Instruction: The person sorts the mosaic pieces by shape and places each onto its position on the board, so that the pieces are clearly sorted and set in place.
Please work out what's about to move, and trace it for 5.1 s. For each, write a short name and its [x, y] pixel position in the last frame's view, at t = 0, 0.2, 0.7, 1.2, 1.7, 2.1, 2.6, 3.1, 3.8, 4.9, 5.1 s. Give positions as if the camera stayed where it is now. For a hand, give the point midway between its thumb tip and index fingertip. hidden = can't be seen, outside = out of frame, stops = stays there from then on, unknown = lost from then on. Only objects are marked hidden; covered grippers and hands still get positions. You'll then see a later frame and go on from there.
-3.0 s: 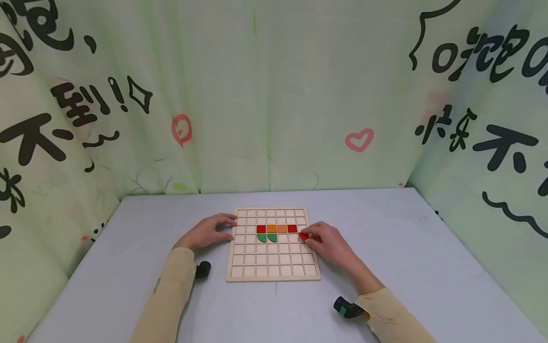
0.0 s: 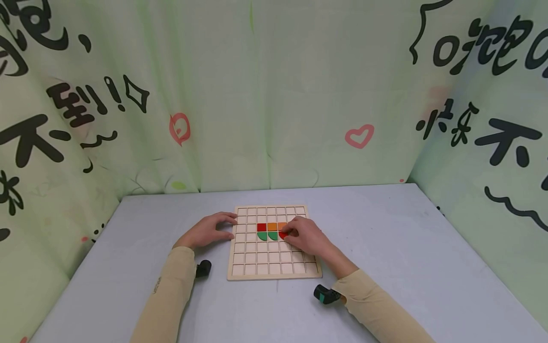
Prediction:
right hand: [291, 234] [291, 234] [291, 234] [291, 234] [302, 228] [322, 224] [325, 229] stops

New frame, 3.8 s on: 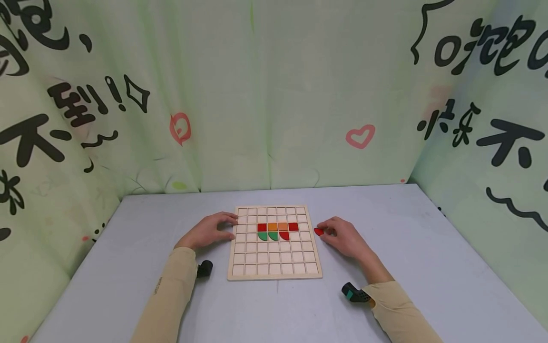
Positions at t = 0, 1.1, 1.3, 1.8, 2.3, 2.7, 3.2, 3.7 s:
red quarter-circle mosaic piece: [319, 232] [319, 230] [318, 229] [310, 230] [298, 236] [294, 236] [294, 235] hidden
right hand: [326, 230] [325, 230] [324, 229] [316, 230] [304, 235] stops

